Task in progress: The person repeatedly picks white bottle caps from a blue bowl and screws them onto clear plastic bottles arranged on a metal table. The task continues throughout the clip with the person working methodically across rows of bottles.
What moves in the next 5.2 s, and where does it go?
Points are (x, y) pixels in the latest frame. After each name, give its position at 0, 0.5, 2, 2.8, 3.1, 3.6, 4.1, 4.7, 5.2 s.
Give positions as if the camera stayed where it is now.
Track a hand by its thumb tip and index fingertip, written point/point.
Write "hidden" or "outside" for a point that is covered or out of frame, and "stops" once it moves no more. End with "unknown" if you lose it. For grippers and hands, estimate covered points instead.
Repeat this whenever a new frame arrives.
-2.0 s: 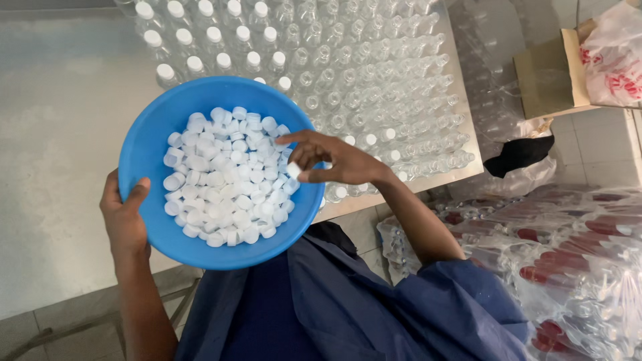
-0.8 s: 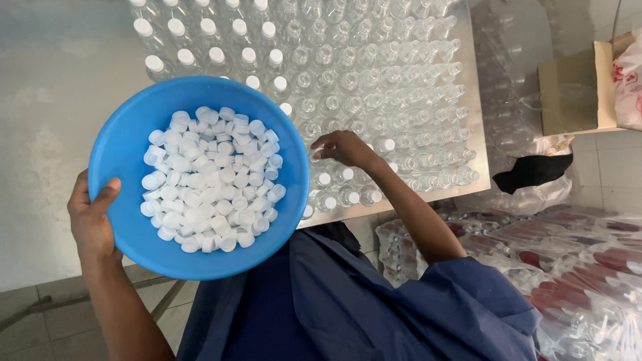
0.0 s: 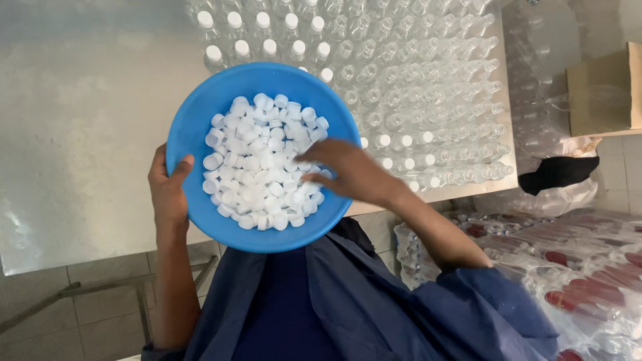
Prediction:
blue plastic bowl: (265, 157) (268, 155) (257, 160) (248, 167) (245, 169) (243, 172) (256, 168) (265, 160) (258, 160)
white bottle cap: hidden hidden (289, 188) (397, 121) (394, 123) (392, 124) (396, 121) (401, 118) (401, 118)
left hand: (195, 155)/(186, 138) (197, 156)/(188, 133) (190, 157)/(181, 139) (184, 161)/(174, 148) (182, 162)/(172, 150) (182, 164)/(172, 153) (189, 161)/(178, 147) (195, 153)/(187, 137) (190, 155)/(184, 140)
right hand: (298, 181)/(296, 162) (285, 193)/(268, 159) (292, 201)/(276, 187) (390, 129)/(390, 118) (392, 126)/(389, 117) (391, 123)/(389, 119) (388, 114)/(393, 98) (292, 144)/(280, 137) (346, 137)/(334, 107)

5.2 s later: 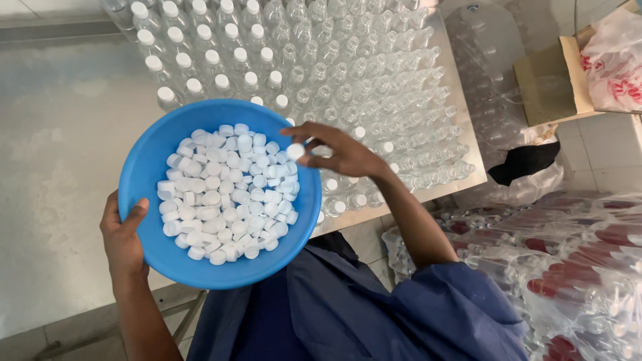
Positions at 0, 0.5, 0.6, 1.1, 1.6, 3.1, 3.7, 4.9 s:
white bottle cap: (295, 151) (337, 135) stops
white bottle cap: hidden hidden hidden hidden hidden (320, 132) (310, 142) (314, 139)
left hand: (145, 200)/(138, 184) (143, 203)/(134, 189) (140, 203)/(134, 190) (139, 208)/(132, 196) (142, 208)/(133, 195) (143, 202)/(134, 186) (139, 204)/(131, 190) (147, 196)/(139, 180)
right hand: (299, 161)/(283, 134) (337, 143)/(332, 132) (337, 146)/(332, 132) (333, 140)/(329, 136) (334, 138)/(329, 137) (316, 138)/(314, 127) (308, 140)/(307, 141) (260, 191)/(243, 182)

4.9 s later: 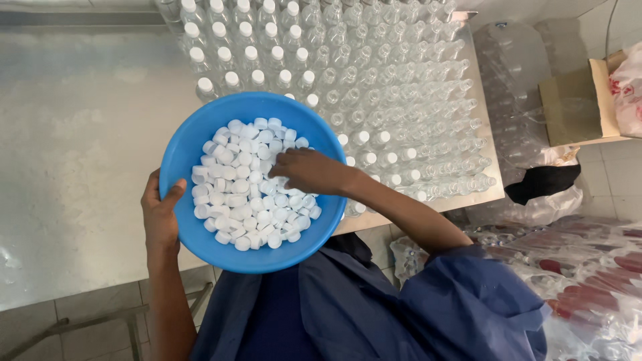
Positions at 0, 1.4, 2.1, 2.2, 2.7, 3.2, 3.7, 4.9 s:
blue plastic bowl: (254, 183) (239, 190) (238, 195) (241, 193) (252, 184) (250, 184) (245, 188) (245, 191)
white bottle cap: hidden hidden hidden hidden hidden (290, 165) (359, 114) (356, 119)
left hand: (184, 179)/(177, 164) (173, 185)/(166, 173) (173, 189)/(164, 177) (175, 188)/(166, 176) (185, 180)/(177, 164) (181, 179)/(174, 164) (178, 183)/(170, 169) (177, 185)/(168, 174)
right hand: (287, 185)/(272, 176) (375, 115)/(371, 115) (373, 119)/(369, 117) (374, 118)/(369, 116) (294, 158)/(293, 151) (293, 170)/(282, 159) (353, 119)/(353, 111) (354, 115)/(349, 116)

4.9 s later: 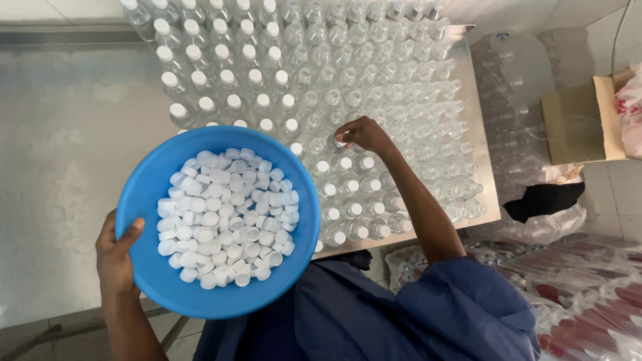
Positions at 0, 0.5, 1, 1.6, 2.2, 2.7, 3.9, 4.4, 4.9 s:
left hand: (141, 220)/(136, 205) (145, 215)/(142, 195) (145, 213)/(142, 192) (141, 216)/(137, 198) (141, 218)/(134, 201) (140, 220)/(135, 204) (144, 212)/(142, 193) (141, 215)/(136, 197) (139, 217)/(134, 202)
right hand: (340, 136)/(335, 136) (284, 152)/(277, 141) (243, 204)/(235, 193) (316, 138)/(317, 133) (314, 138)/(310, 139) (319, 142)/(313, 139) (251, 190)/(234, 179) (355, 122)/(351, 102) (353, 116)/(356, 111)

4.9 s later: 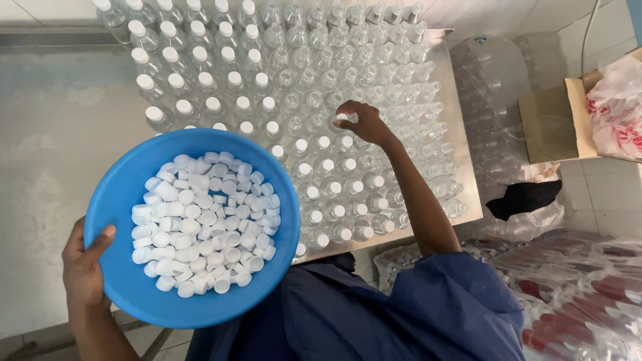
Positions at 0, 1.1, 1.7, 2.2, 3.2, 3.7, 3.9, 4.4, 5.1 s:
white bottle cap: hidden hidden hidden (262, 211) (369, 160) stops
left hand: (112, 227)/(107, 211) (114, 228)/(109, 212) (115, 221)/(113, 202) (112, 221)/(110, 204) (109, 223)/(100, 209) (110, 225)/(104, 209) (114, 222)/(111, 204) (114, 217)/(113, 197) (110, 221)/(104, 205)
right hand: (335, 121)/(338, 116) (341, 118)/(334, 117) (239, 188)/(228, 184) (268, 208)/(246, 200) (365, 161)/(362, 156) (367, 160)/(363, 157) (352, 158)/(353, 144) (213, 201)/(203, 196) (371, 143)/(369, 130)

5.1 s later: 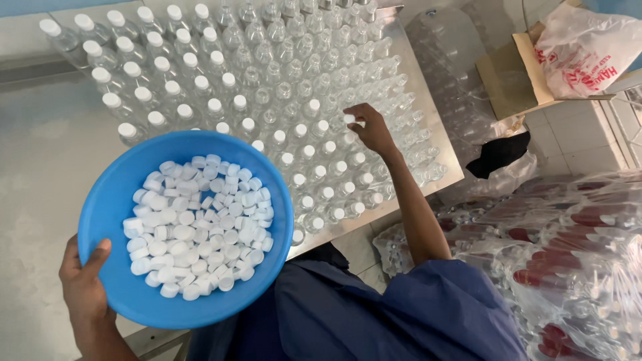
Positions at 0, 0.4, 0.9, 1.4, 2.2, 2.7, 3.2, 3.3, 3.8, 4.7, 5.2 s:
blue plastic bowl: (186, 229) (179, 234) (176, 240) (193, 226) (192, 223) (187, 231) (179, 237) (179, 238) (183, 239) (190, 223) (187, 228)
white bottle cap: (349, 119) (339, 118) (335, 121) (337, 119) (340, 116) (340, 116) (340, 116) (340, 116) (340, 116) (340, 116) hidden
white bottle cap: hidden hidden hidden hidden (200, 218) (327, 94) stops
left hand: (107, 240)/(97, 226) (101, 240)/(89, 230) (98, 240)/(83, 235) (112, 235)/(102, 218) (109, 234)/(101, 216) (105, 240)/(97, 228) (99, 244)/(88, 233) (98, 242)/(87, 235) (102, 245)/(92, 234) (106, 234)/(102, 217) (104, 235)/(96, 221)
right hand: (347, 123)/(343, 110) (336, 120)/(337, 114) (337, 121)/(330, 120) (294, 119)/(288, 105) (211, 221)/(192, 204) (323, 99)/(321, 88) (327, 99)/(327, 97) (327, 101)/(325, 98) (332, 100)/(324, 100) (212, 192)/(212, 196) (281, 101)/(275, 109)

